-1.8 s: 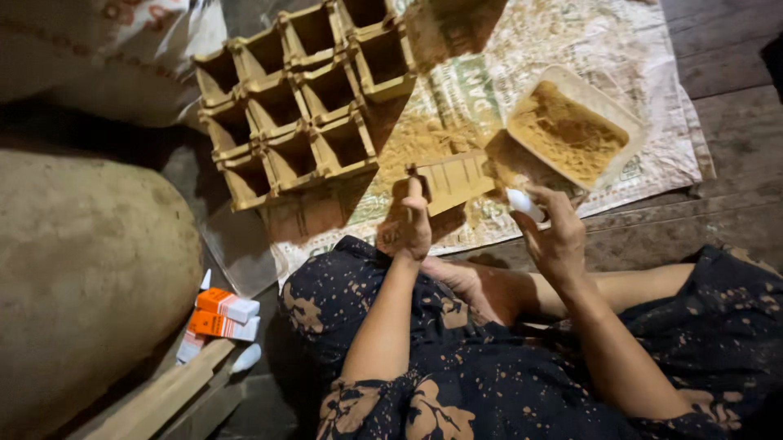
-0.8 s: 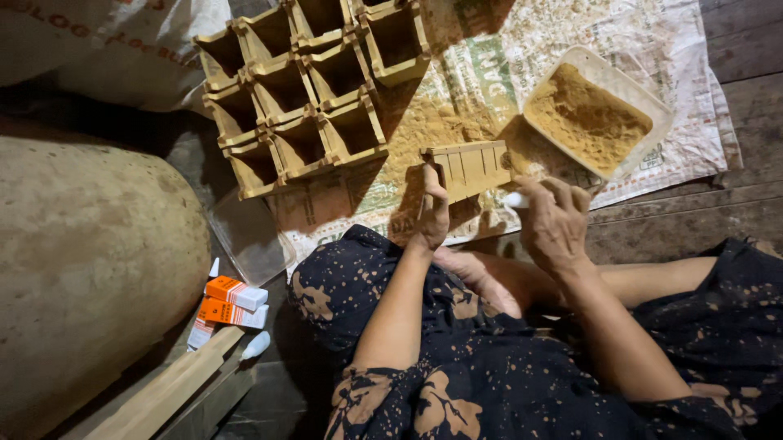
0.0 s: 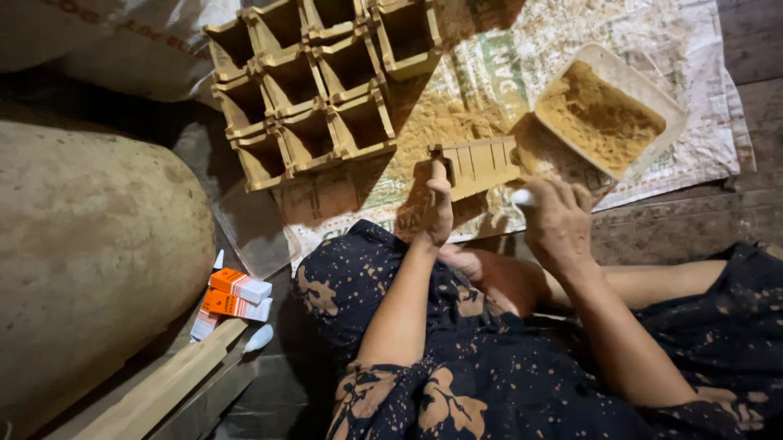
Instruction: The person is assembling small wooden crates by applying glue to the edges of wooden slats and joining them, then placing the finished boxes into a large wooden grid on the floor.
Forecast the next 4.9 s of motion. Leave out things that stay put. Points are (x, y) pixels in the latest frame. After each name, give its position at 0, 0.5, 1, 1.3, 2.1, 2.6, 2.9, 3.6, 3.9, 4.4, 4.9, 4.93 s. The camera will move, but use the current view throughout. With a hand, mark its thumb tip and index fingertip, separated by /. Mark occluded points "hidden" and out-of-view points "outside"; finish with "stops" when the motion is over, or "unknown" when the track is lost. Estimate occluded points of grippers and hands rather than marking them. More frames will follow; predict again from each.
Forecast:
small white glue bottle: (525, 198) (494, 208) (478, 211) (474, 212) (468, 213) (465, 213) (464, 214) (468, 211) (472, 209) (483, 205) (492, 201) (492, 201)
left hand: (436, 183)/(443, 165) (437, 174)/(448, 160) (429, 169)/(444, 151) (432, 173)/(448, 159) (436, 172)/(450, 159) (428, 168)/(440, 153) (433, 172)/(443, 157) (428, 171)/(442, 154) (429, 169)/(440, 151) (429, 172)/(437, 154) (441, 170)/(451, 156) (439, 169)/(450, 155)
right hand: (516, 199)/(521, 183) (493, 215)/(502, 201) (480, 216)/(481, 206) (475, 215)/(476, 208) (468, 220)/(472, 216) (471, 220)/(470, 219) (473, 218)/(469, 222) (475, 217)/(472, 218) (477, 216)/(474, 214) (484, 213)/(483, 207) (498, 207)/(492, 203) (499, 207)/(493, 203)

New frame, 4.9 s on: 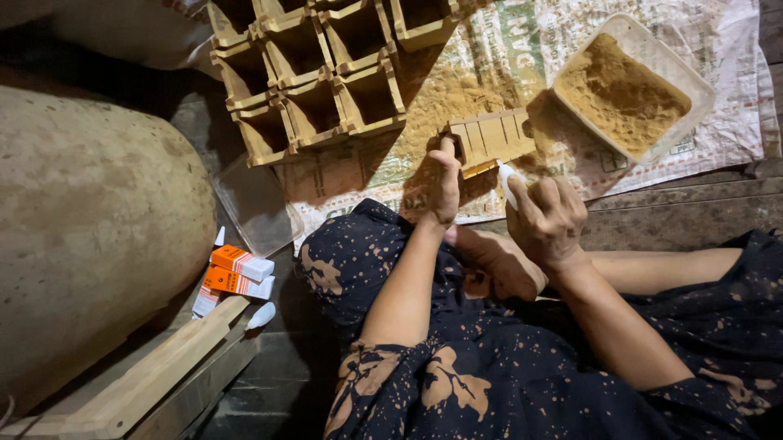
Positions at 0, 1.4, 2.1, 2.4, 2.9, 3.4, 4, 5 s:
small slatted wooden box: (488, 141) (487, 141) (485, 141) (482, 143) (483, 142) (444, 140) (451, 139) (468, 150)
small white glue bottle: (510, 183) (535, 172) (543, 169) (541, 171) (544, 171) (696, 149) (771, 178) outside
left hand: (452, 149)/(463, 135) (445, 149)/(458, 136) (440, 152)/(452, 139) (444, 157)/(452, 142) (443, 147)/(447, 147) (448, 168)/(451, 156) (448, 165)/(437, 177) (451, 158)/(448, 156)
right hand: (517, 190)/(511, 185) (546, 179)/(536, 174) (558, 177)/(547, 170) (557, 181)/(546, 173) (558, 179)/(552, 173) (704, 148)/(748, 137) (774, 179)/outside outside

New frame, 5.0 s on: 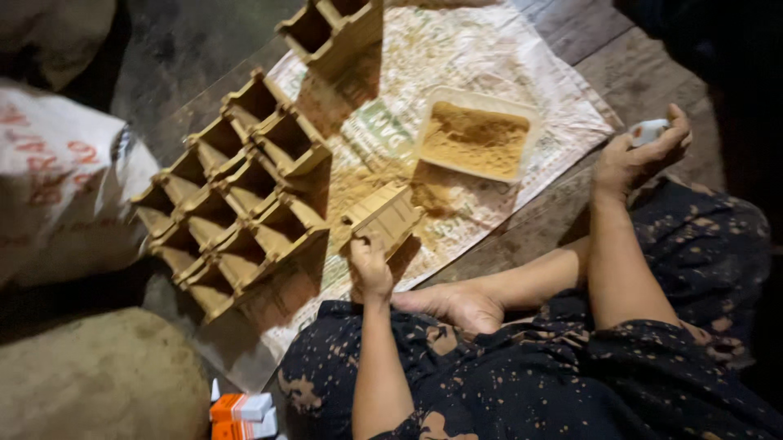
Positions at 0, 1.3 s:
left hand: (374, 234)/(373, 233) (389, 241)/(388, 239)
right hand: (630, 144)/(668, 111) (509, 159)/(512, 152)

